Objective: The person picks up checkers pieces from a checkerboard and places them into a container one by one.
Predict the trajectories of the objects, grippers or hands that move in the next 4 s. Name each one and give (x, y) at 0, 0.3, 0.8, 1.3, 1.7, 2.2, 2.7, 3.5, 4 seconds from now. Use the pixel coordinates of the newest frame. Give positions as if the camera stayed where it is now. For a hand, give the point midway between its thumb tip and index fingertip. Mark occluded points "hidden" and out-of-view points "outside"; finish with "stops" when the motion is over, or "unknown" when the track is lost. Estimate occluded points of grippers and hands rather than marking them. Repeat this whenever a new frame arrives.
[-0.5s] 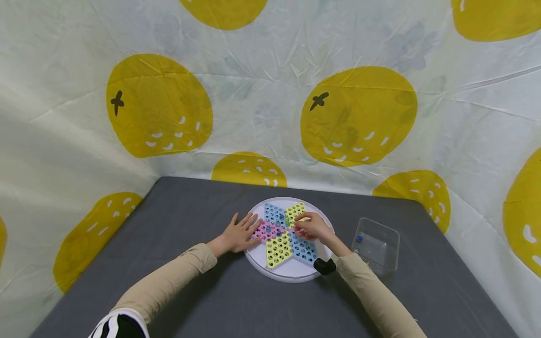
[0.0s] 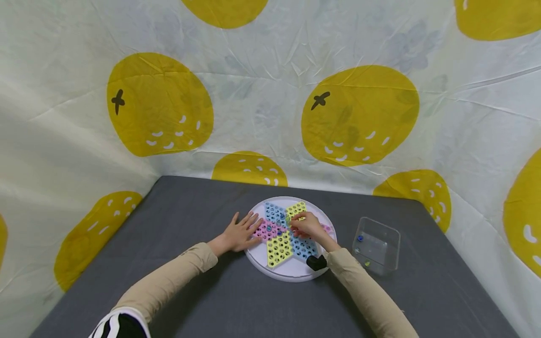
clear glass marble: (291, 227) (290, 227) (290, 228) (290, 227) (289, 226) (292, 226) (298, 228) (318, 235) (334, 236)
right hand: (296, 223) (294, 224) (294, 225) (294, 224) (295, 224) (298, 228) (305, 231) (325, 236) (340, 239)

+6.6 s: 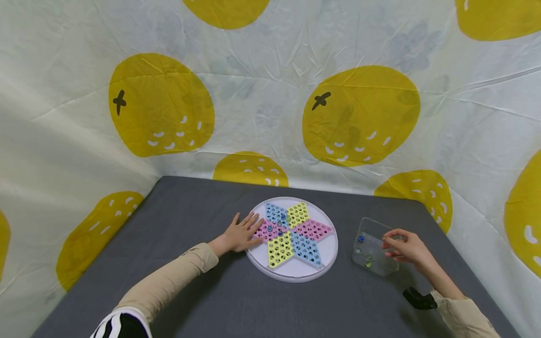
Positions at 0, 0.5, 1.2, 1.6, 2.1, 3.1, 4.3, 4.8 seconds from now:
right hand: (390, 239) (376, 239) (349, 237) (337, 234) (324, 231) (300, 223) (293, 219) (293, 220)

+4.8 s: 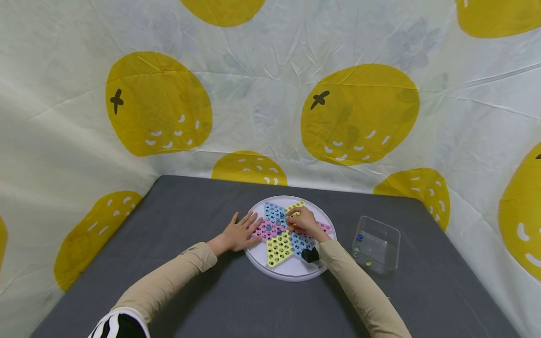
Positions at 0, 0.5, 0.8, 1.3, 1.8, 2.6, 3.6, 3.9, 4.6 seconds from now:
yellow glass marble: (287, 222) (287, 222) (288, 222) (290, 222) (293, 225) (301, 230) (334, 239) (345, 238) (362, 243)
right hand: (292, 219) (292, 219) (292, 219) (295, 222) (299, 225) (306, 230) (339, 239) (350, 239) (368, 244)

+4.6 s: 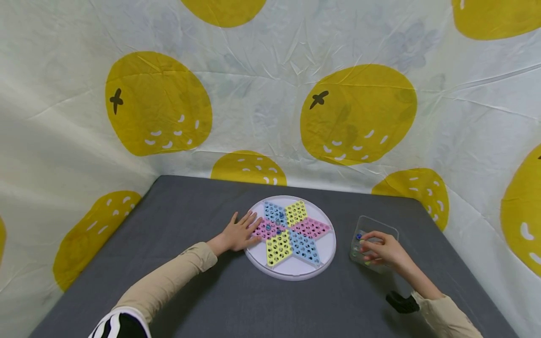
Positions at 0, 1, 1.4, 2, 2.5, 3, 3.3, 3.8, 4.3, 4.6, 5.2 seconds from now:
yellow glass marble: (362, 242) (374, 242) (372, 251) stops
right hand: (367, 243) (380, 243) (381, 244) (375, 243) (360, 241) (345, 238) (338, 237) (323, 235) (308, 234) (301, 233) (291, 233)

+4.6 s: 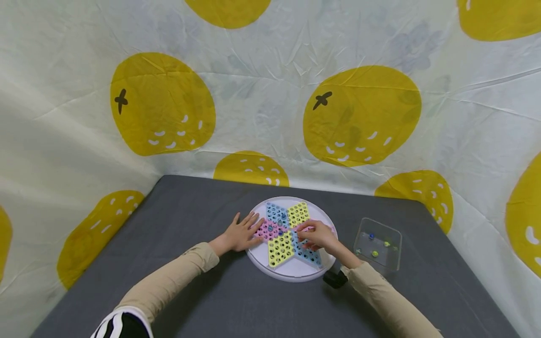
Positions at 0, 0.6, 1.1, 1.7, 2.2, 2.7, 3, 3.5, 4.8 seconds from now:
blue glass marble: (281, 233) (281, 233) (281, 233) (280, 234) (281, 234) (282, 234) (283, 235) (292, 238) (315, 246)
right hand: (303, 234) (293, 234) (288, 234) (286, 235) (286, 235) (288, 235) (289, 236) (296, 240) (321, 246)

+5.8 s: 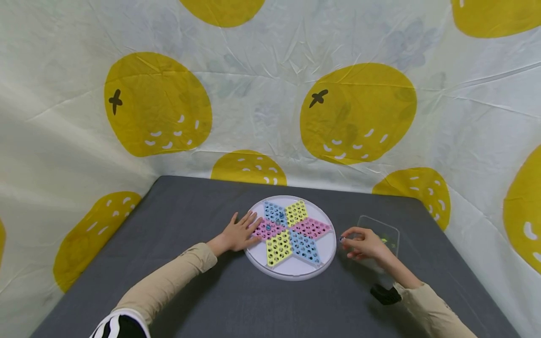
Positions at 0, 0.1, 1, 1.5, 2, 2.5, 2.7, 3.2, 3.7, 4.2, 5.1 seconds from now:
blue glass marble: (341, 240) (347, 241) (373, 238) (381, 238) (383, 236) (376, 237) (376, 237) hidden hidden hidden hidden
right hand: (348, 240) (352, 240) (378, 241) (386, 239) (389, 236) (388, 237) (386, 236) (378, 236) (367, 236) (352, 237) (332, 237)

